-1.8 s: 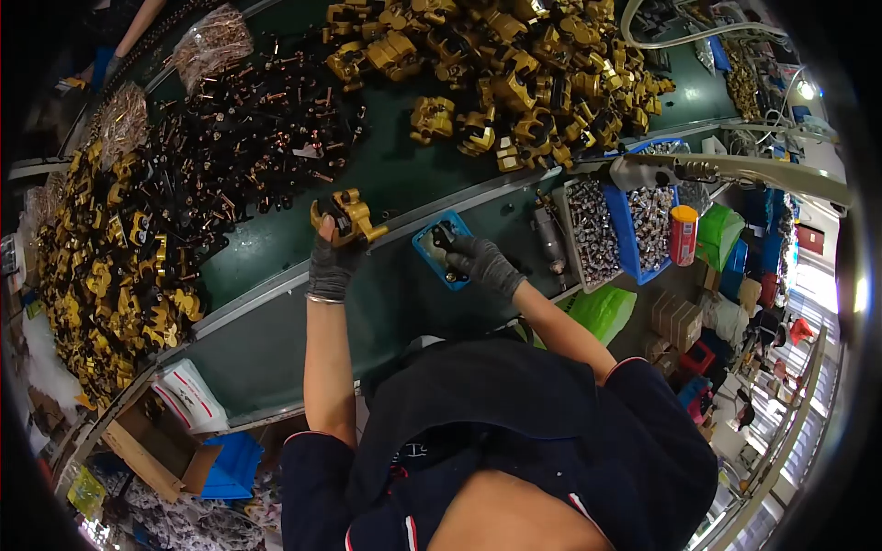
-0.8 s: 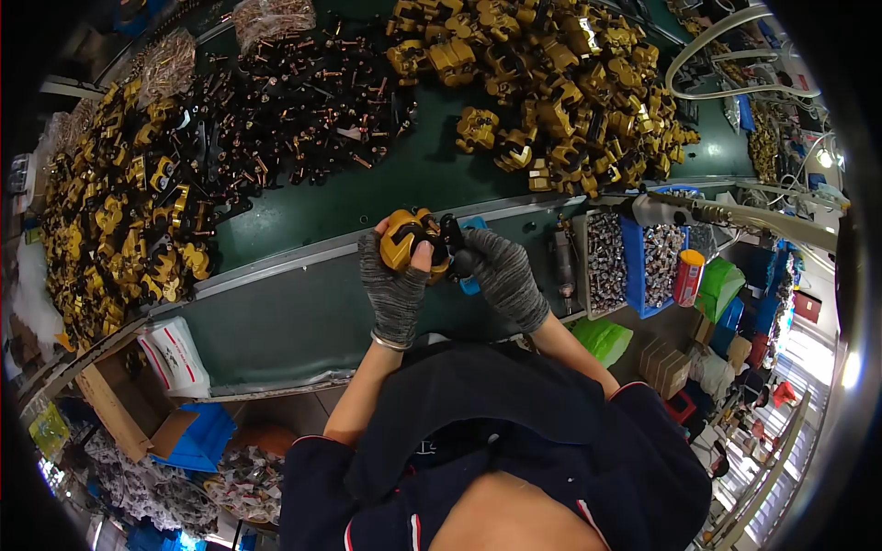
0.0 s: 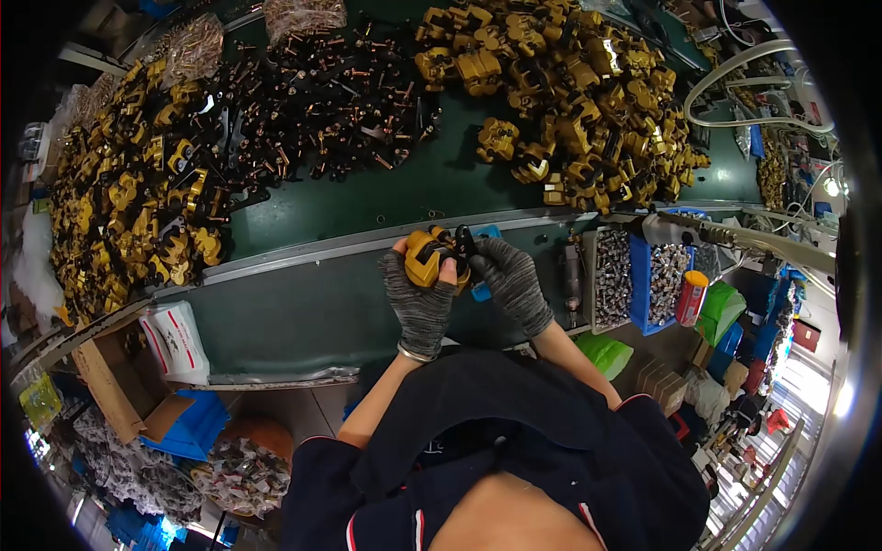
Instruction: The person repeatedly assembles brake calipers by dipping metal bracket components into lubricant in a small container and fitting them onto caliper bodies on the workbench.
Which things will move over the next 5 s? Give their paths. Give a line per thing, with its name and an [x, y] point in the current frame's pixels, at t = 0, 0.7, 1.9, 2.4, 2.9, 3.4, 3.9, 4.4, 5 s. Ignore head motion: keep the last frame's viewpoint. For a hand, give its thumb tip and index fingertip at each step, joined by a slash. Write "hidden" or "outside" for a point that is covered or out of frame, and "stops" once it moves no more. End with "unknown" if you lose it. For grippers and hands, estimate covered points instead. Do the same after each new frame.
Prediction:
gold brake caliper body: [431, 258] [418, 269] [68, 233] hidden hidden hidden hidden hidden hidden
black metal bracket with pins: [464, 248] [439, 261] hidden hidden hidden hidden hidden hidden hidden
black metal bracket with pins: hidden hidden hidden hidden hidden [387, 240] [387, 240] [389, 260] [533, 305]
pile of black metal brackets: [328, 107] [328, 107] [328, 107] [325, 105] [358, 98] [360, 108] [361, 122] stops
gold caliper with black bracket: hidden hidden [183, 188] [183, 188] [183, 188] [183, 188] [208, 188] stops
left hand: [450, 263]/[412, 242] [410, 256]/[415, 241] [74, 220]/[68, 241] [252, 157]/[212, 145] [371, 201]/[321, 170] [332, 206]/[292, 181] [241, 210]/[246, 196] [380, 262]/[386, 249] [534, 185]/[539, 139]
right hand: [475, 260]/[477, 252] [434, 277]/[445, 250] [244, 178]/[240, 159] [210, 129]/[214, 120] [291, 164]/[278, 167] [354, 170]/[334, 163] [413, 300]/[396, 282] [434, 285]/[434, 261] [558, 310]/[549, 296]

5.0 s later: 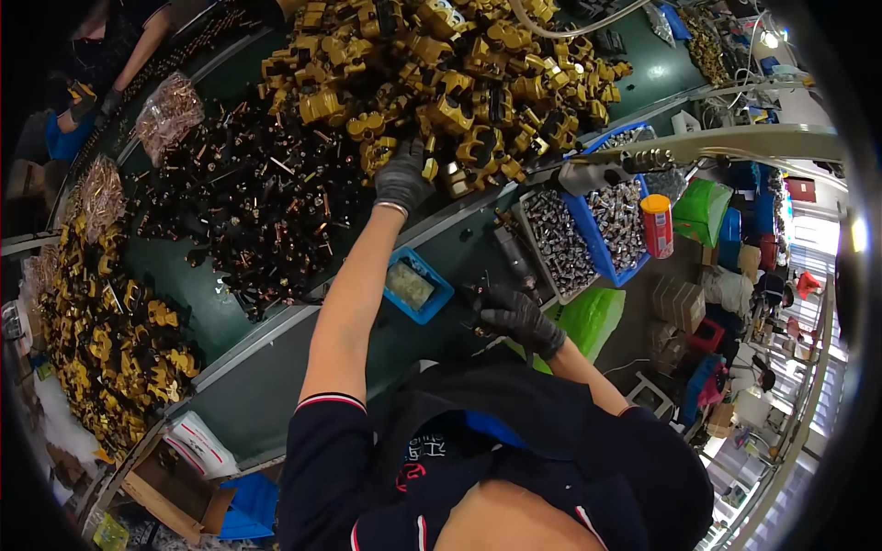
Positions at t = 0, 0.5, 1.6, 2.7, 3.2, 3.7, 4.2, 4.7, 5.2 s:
gold brake caliper body: [423, 163] [338, 327] [327, 361] [336, 352] [304, 344] [184, 335] stops
black metal bracket with pins: [480, 306] [409, 282] [437, 284] [384, 311] [325, 304] hidden hidden hidden hidden
gold brake caliper body: [376, 154] [376, 154] [376, 154] [376, 154] [376, 154] [376, 154] [376, 154] [394, 150] [336, 310]
black metal bracket with pins: hidden hidden [302, 309] [302, 309] [304, 304] [306, 299] [323, 310] [341, 322] [404, 283]
left hand: [432, 186]/[417, 137] [343, 352]/[344, 323] [303, 356]/[321, 337] [342, 343]/[318, 322] [294, 337]/[293, 327] [196, 347]/[216, 338] [370, 160]/[356, 131] [392, 171]/[398, 142] [322, 325]/[336, 293]
right hand: [489, 314]/[478, 301] [413, 295]/[415, 289] [431, 302]/[431, 301] [378, 342]/[381, 325] [325, 329]/[329, 318] [294, 276]/[294, 262] [290, 280]/[293, 275] [358, 317]/[349, 303] [409, 293]/[405, 282]

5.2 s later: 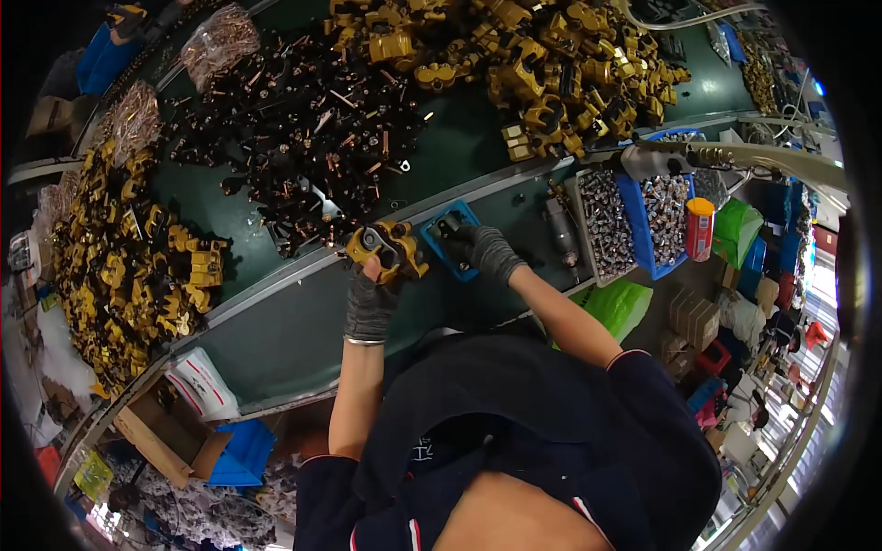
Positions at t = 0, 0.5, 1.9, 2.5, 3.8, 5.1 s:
gold brake caliper body: [386, 249] [381, 267] [147, 276] hidden hidden hidden
black metal bracket with pins: [451, 237] [436, 265] hidden hidden hidden hidden
gold brake caliper body: hidden hidden hidden [556, 120] [399, 310] [409, 286]
black metal bracket with pins: hidden hidden [343, 234] [522, 266] [472, 262] [445, 269]
left hand: [371, 261]/[387, 231] [393, 274]/[380, 254] [129, 281]/[138, 262] [571, 115]/[535, 129] [354, 294]/[408, 276] [427, 291]/[398, 265]
right hand: [456, 247]/[452, 236] [441, 274]/[441, 253] [366, 249]/[357, 241] [519, 282]/[516, 271] [480, 267]/[473, 260] [460, 286]/[458, 270]

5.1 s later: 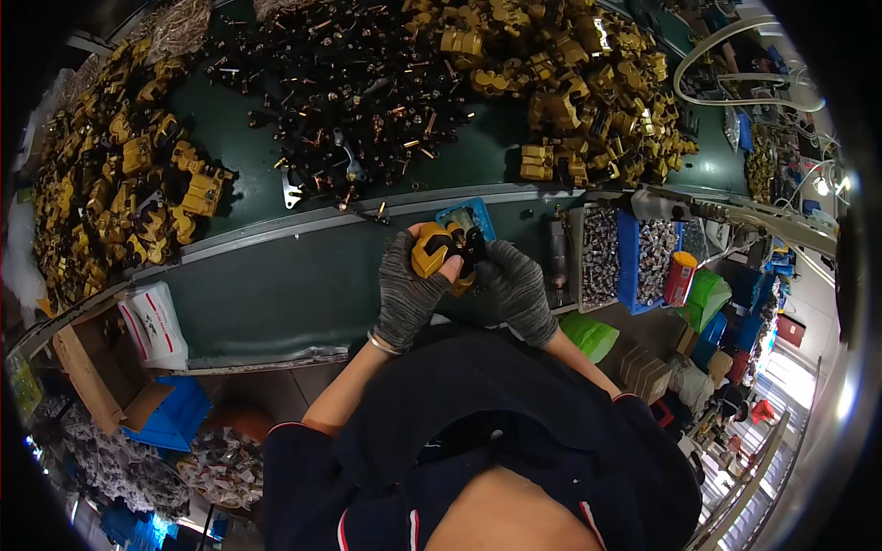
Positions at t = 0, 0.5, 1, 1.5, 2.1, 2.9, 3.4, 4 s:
gold brake caliper body: [438, 253] [342, 244] [92, 177] hidden hidden hidden hidden hidden
black metal bracket with pins: [471, 248] [364, 224] hidden hidden hidden hidden hidden hidden
gold brake caliper body: [536, 161] [536, 161] [536, 161] [526, 157] [512, 152] [399, 220] [422, 235] [446, 250]
black metal bracket with pins: [368, 214] [383, 210] [401, 206] [518, 275] [474, 237] [465, 235] [479, 233] [467, 230]
left hand: [458, 261]/[431, 232] [319, 235]/[331, 226] [82, 174]/[94, 156] [548, 185]/[559, 160] [507, 164]/[508, 139] [389, 219]/[402, 205] [426, 239]/[415, 220] [455, 255]/[430, 227]
right hand: [483, 267]/[484, 252] [392, 220]/[388, 204] [419, 221]/[414, 201] [532, 259]/[523, 265] [476, 238]/[470, 230] [470, 242]/[470, 232] [486, 243]/[482, 228] [475, 244]/[475, 230]

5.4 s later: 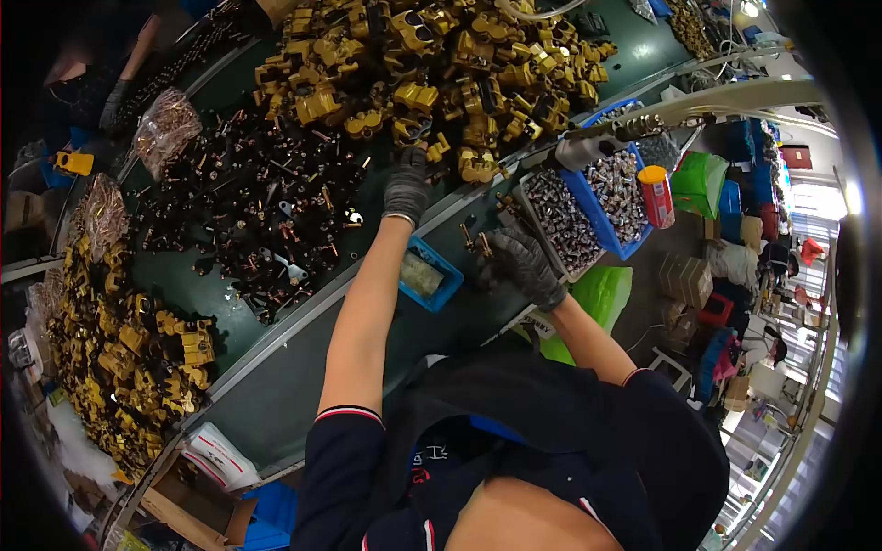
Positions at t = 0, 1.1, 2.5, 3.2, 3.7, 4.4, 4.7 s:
gold brake caliper body: [427, 149] [368, 327] [275, 326] [232, 293] [203, 269] stops
black metal bracket with pins: [480, 248] [426, 285] [285, 313] [228, 293] [193, 279] stops
gold brake caliper body: hidden [404, 139] [404, 139] [409, 128] [434, 173] [373, 242] [386, 234]
black metal bracket with pins: hidden hidden hidden hidden [472, 251] [420, 268] [440, 273]
left hand: [432, 183]/[427, 146] [359, 338]/[356, 316] [243, 344]/[249, 331] [423, 131]/[398, 109] [447, 187]/[421, 155] [346, 230]/[339, 214] [401, 253]/[377, 221]
right hand: [497, 250]/[483, 241] [428, 295]/[423, 293] [346, 212]/[346, 190] [424, 201]/[417, 192] [466, 244]/[463, 230] [418, 269]/[416, 259] [441, 276]/[439, 268]

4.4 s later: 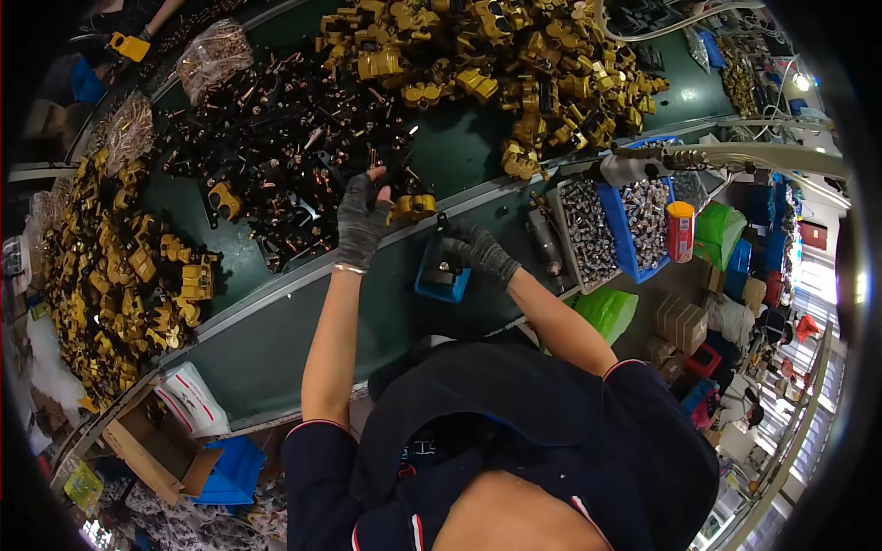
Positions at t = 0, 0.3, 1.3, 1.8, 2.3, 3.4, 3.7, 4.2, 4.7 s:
gold brake caliper body: [412, 207] [424, 203] [323, 319] [359, 313] [352, 290] [383, 298] [295, 290] [98, 309] hidden
black metal bracket with pins: [446, 245] [466, 254] [441, 264] [462, 258] [427, 273] [402, 266] [316, 274] hidden hidden
black metal bracket with pins: hidden hidden hidden hidden hidden hidden hidden [402, 179] [455, 204]
left hand: [387, 189]/[384, 172] [433, 226]/[418, 188] [280, 333]/[310, 285] [298, 299]/[351, 265] [310, 296]/[360, 257] [390, 301]/[375, 266] [265, 298]/[278, 279] [92, 327]/[96, 299] [233, 169]/[217, 158]
right hand: [445, 245]/[444, 236] [467, 257]/[466, 249] [440, 258]/[441, 245] [466, 260]/[462, 247] [434, 276]/[425, 264] [417, 279]/[414, 259] [405, 191]/[404, 174] [415, 170]/[411, 160] [456, 213]/[456, 199]

